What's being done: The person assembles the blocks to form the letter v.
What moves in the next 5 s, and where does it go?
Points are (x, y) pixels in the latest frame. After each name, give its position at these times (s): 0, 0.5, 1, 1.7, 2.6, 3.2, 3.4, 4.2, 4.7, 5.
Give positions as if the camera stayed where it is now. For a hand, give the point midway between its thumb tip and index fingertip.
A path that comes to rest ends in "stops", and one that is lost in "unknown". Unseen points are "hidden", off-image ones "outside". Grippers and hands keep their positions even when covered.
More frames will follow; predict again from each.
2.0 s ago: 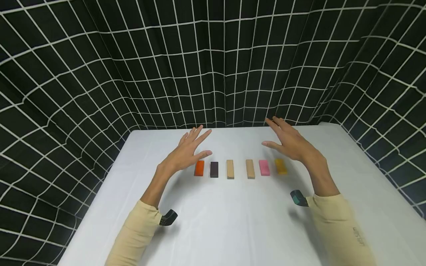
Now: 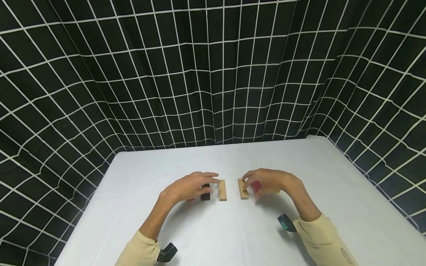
left hand: (220, 187) (226, 197) (229, 199) (233, 200) (233, 200) (231, 202) stops
right hand: (254, 196) (254, 199) (251, 202) (249, 203) (248, 202) (258, 181) (261, 179) (260, 185) (260, 187) (261, 188)

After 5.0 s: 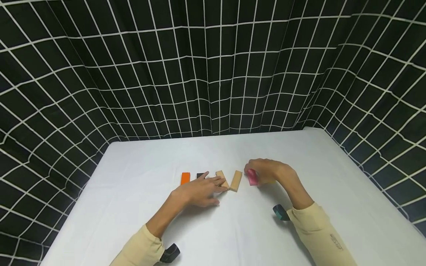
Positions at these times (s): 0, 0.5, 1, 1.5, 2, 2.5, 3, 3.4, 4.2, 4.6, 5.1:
pink block: (252, 177) (253, 176) (255, 164) (245, 157) (243, 163) stops
right hand: (257, 180) (257, 179) (257, 164) (247, 160) (246, 164) (246, 166) (245, 169) (245, 168) (245, 165) (248, 157) (264, 163)

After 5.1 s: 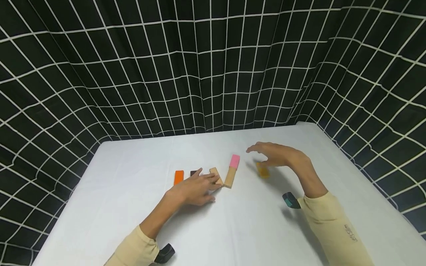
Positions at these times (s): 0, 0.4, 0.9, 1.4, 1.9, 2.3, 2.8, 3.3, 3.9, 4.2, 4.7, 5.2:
yellow block: (262, 170) (262, 170) (262, 170) (262, 171) (262, 171) (262, 170) (259, 164) (247, 149) (241, 149) (238, 151) stops
right hand: (257, 159) (264, 169) (266, 171) (265, 173) (265, 174) (265, 174) (262, 166) (250, 152) (245, 151) (243, 153) stops

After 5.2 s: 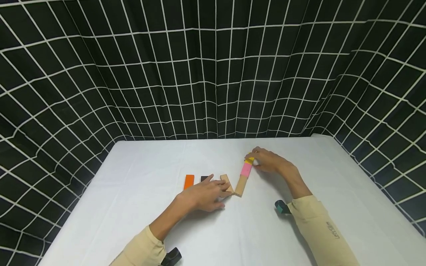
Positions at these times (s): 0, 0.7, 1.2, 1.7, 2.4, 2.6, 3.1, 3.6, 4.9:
dark brown block: (204, 179) (204, 179) (204, 179) (204, 179) (204, 179) (204, 179) (204, 179) (208, 185) (220, 167)
right hand: (255, 164) (257, 164) (262, 168) (261, 170) stops

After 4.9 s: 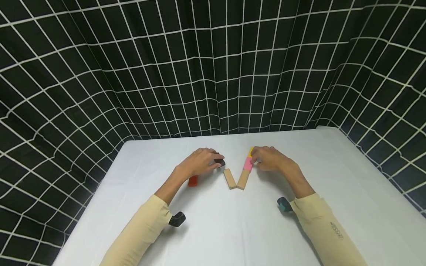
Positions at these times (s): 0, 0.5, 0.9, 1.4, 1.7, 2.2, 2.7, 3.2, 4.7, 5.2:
left hand: (226, 163) (229, 164) (230, 161) (230, 165) (231, 165) (231, 163) (230, 164) (221, 158) (199, 183) (199, 184)

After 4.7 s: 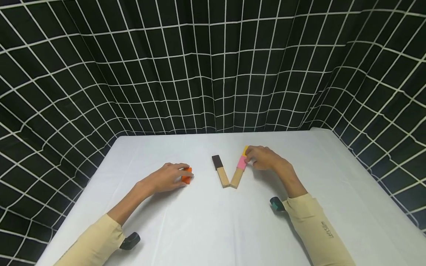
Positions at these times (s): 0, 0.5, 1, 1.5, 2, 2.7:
orange block: (187, 176) (187, 177) (198, 162) (210, 148) (212, 150) (213, 151)
left hand: (193, 181) (193, 182) (205, 165) (218, 149) stops

